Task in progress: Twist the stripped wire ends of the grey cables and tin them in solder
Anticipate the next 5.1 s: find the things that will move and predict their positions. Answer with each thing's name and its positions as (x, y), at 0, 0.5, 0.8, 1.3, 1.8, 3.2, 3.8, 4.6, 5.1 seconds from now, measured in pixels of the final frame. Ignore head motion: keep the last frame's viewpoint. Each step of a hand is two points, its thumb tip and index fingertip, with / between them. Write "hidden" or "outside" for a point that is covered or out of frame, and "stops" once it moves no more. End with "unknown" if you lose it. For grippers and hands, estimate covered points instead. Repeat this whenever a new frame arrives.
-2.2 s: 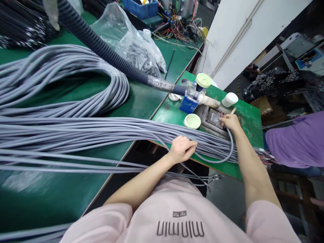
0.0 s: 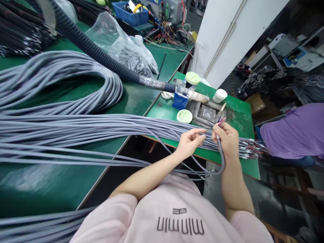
grey cable with stripped coloured wire ends: (222, 156) (221, 163) (223, 166) (208, 166) (195, 173) (195, 161) (202, 154) (199, 157) (199, 156)
left hand: (206, 136)/(206, 133) (211, 132)/(211, 131) (213, 143)/(215, 142) (211, 147)/(216, 149) (201, 161)/(204, 166) (189, 136)/(193, 142) (199, 139)/(201, 138) (198, 141)/(201, 142) (190, 131)/(194, 135)
right hand: (214, 126)/(214, 129) (212, 132)/(211, 134) (218, 146)/(214, 135) (211, 149)/(208, 140) (209, 133)/(207, 139) (196, 151)/(189, 146) (204, 132)/(202, 131) (196, 126)/(196, 129) (195, 146)/(189, 141)

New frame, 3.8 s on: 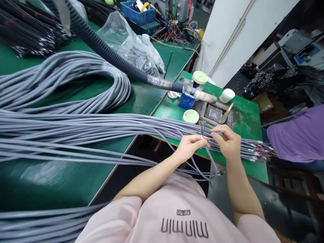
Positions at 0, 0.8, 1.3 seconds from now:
left hand: (208, 141)/(209, 141) (207, 144)/(210, 144) (199, 133)/(202, 137)
right hand: (212, 134)/(211, 133) (204, 127)/(204, 130) (203, 148)/(198, 144)

